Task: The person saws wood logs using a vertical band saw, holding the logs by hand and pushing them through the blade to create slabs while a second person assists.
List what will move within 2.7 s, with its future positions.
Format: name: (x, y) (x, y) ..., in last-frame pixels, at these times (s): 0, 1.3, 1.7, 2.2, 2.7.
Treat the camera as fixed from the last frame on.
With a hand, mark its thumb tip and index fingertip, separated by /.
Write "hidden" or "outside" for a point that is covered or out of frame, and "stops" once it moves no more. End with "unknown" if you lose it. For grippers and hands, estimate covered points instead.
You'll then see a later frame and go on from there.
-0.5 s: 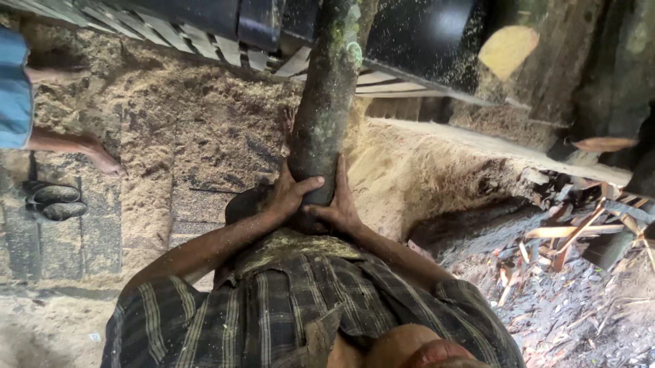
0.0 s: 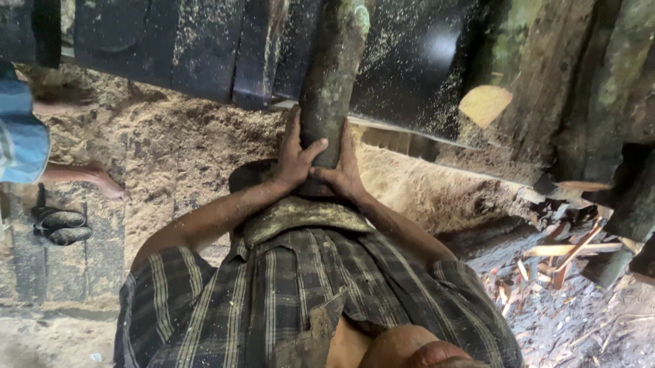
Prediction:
dark gray log with lichen spots: (333, 82) hidden hidden hidden (425, 88)
mossy green log with a yellow wedge-shaped cut end: (505, 61) (484, 68) (350, 134) (323, 136) (329, 97)
left hand: (325, 142)/(301, 107) (342, 130)/(330, 106) (327, 184)/(322, 162) (311, 206)/(289, 156) (301, 181)/(291, 144)
right hand: (314, 172)/(349, 119) (471, 51)/(485, 39) (322, 208)/(369, 160) (300, 218)/(342, 165) (311, 197)/(346, 137)

